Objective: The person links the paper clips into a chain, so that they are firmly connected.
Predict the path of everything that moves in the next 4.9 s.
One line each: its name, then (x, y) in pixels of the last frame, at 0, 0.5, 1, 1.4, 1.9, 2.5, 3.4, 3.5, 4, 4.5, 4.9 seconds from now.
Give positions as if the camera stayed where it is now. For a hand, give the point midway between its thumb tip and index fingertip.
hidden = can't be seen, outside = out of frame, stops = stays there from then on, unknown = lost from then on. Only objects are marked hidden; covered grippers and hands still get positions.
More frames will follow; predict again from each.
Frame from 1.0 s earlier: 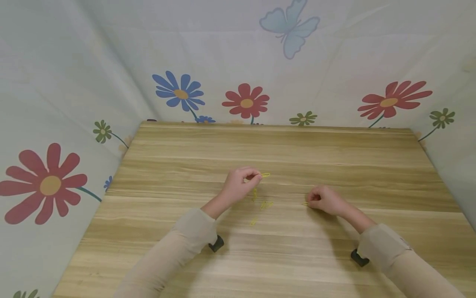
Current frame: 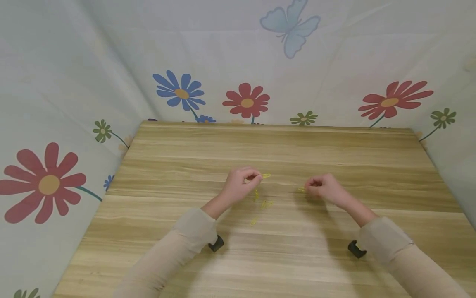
yellow paper clip: (303, 190) (303, 179) (295, 176) (286, 174) (279, 174) (275, 176) (273, 179) (272, 179) (272, 182) (274, 180) (272, 177)
right hand: (299, 188) (300, 178) (292, 175) (284, 174) (278, 174) (274, 175) (271, 178) (270, 178) (270, 179) (272, 178) (271, 175)

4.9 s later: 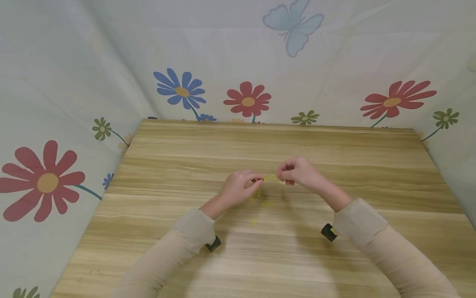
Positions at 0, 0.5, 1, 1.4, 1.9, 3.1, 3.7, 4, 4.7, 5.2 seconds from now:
yellow paper clip: (271, 203) (271, 203) (271, 203) (271, 203) (271, 203) (270, 202) (270, 203) (272, 201) (274, 182) (275, 177)
right hand: (272, 175) (268, 174) (265, 174) (266, 173) (269, 182) (267, 202) (269, 203) (271, 201) (271, 182) (273, 177)

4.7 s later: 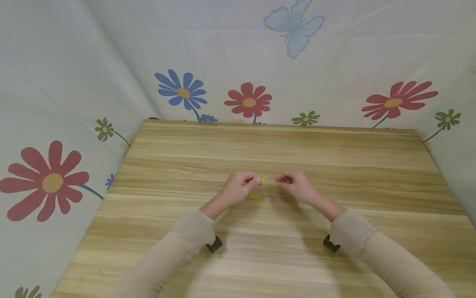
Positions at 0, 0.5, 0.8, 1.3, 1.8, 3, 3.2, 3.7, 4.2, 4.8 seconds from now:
left hand: (255, 182) (256, 181) (256, 180) (257, 180) (256, 179) (255, 180) (254, 181) (254, 183) (259, 178) (264, 177)

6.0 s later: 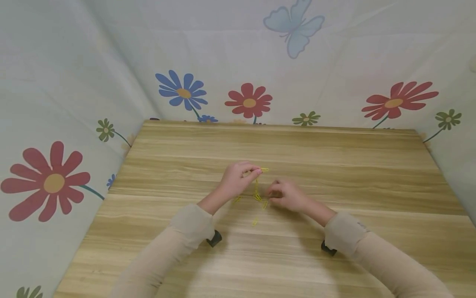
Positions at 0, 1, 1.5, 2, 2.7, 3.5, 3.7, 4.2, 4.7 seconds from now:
yellow paper clip: (266, 205) (265, 205) (268, 194) (276, 178) (271, 176) stops
left hand: (257, 171) (256, 175) (255, 177) (256, 178) (258, 180) stops
right hand: (262, 197) (261, 202) (265, 193) (273, 178) (268, 174) stops

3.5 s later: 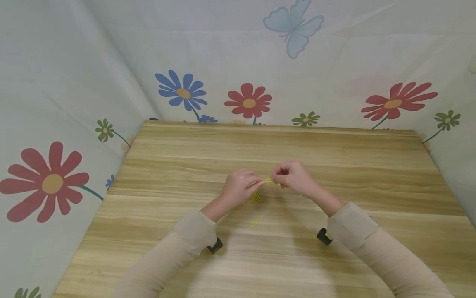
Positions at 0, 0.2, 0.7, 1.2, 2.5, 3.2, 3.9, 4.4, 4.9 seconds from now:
yellow paper clip chain: (256, 195) (256, 195) (256, 194) (256, 195) (257, 191) (260, 184) (260, 181) (258, 184) (257, 186)
yellow paper clip: (269, 180) (269, 180) (272, 181) (271, 179) (266, 174) (266, 163) (268, 158) (266, 163) (265, 166)
yellow paper clip: (255, 223) (255, 223) (255, 223) (255, 223) (255, 223) (255, 223) (255, 223) (255, 222) (258, 213)
left hand: (259, 182) (259, 182) (258, 181) (257, 182) (259, 176) (259, 164) (261, 163) (259, 166) (257, 169)
right hand: (266, 178) (268, 178) (270, 178) (269, 177) (262, 172) (258, 199) (251, 217) (254, 219) (259, 212)

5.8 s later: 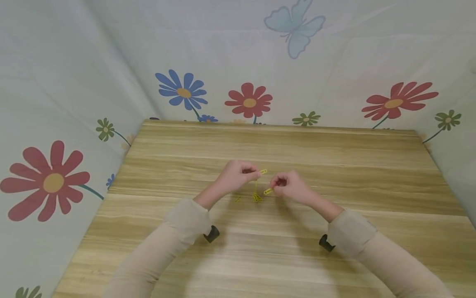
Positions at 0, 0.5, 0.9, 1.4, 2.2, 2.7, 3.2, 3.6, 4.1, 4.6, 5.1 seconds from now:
yellow paper clip: (268, 191) (273, 178) (274, 175) (272, 174) (268, 177) (268, 176) (273, 173) (271, 175) (270, 174) (267, 170) (264, 161)
left hand: (255, 174) (256, 178) (257, 179) (257, 177) (257, 177) (257, 178) (256, 179) (256, 179) (263, 176) (260, 173) (258, 164)
right hand: (268, 188) (273, 176) (272, 173) (272, 172) (267, 176) (268, 176) (272, 173) (271, 174) (268, 173) (265, 170) (262, 175)

